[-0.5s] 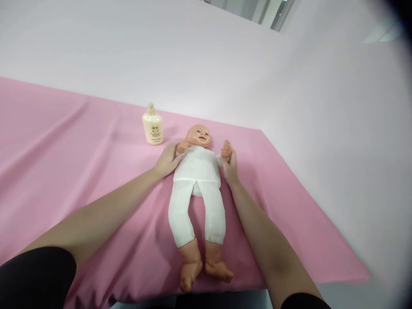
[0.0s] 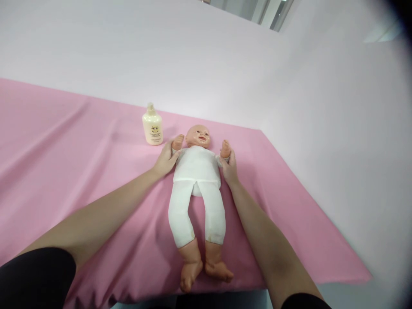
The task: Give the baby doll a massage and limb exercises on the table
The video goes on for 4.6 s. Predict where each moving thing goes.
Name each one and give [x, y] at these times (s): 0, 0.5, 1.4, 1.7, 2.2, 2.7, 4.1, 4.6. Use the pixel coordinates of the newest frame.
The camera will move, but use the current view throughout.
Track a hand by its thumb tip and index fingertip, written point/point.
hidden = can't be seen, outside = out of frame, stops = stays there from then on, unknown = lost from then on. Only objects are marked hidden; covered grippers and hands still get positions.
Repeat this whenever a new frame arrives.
left hand: [180, 150]/[179, 142] [163, 141]/[162, 140] [168, 142]/[166, 139] [164, 140]/[163, 140] [182, 151]/[181, 142] [165, 141]/[165, 140] [179, 148]/[177, 143] [179, 149]/[177, 147]
right hand: [220, 156]/[225, 144] [235, 154]/[242, 147] [231, 153]/[239, 144] [235, 153]/[244, 145] [215, 158]/[218, 146] [233, 153]/[240, 145] [221, 156]/[225, 144] [218, 156]/[221, 147]

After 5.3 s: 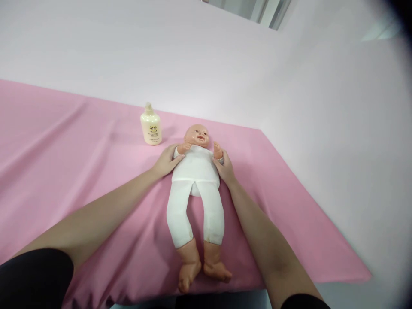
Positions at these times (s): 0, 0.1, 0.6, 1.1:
left hand: [184, 155]/[183, 146] [181, 151]/[180, 145] [170, 143]/[170, 142] [185, 155]/[184, 145]
right hand: [214, 158]/[216, 149] [217, 156]/[219, 148] [229, 151]/[235, 142] [212, 159]/[215, 149]

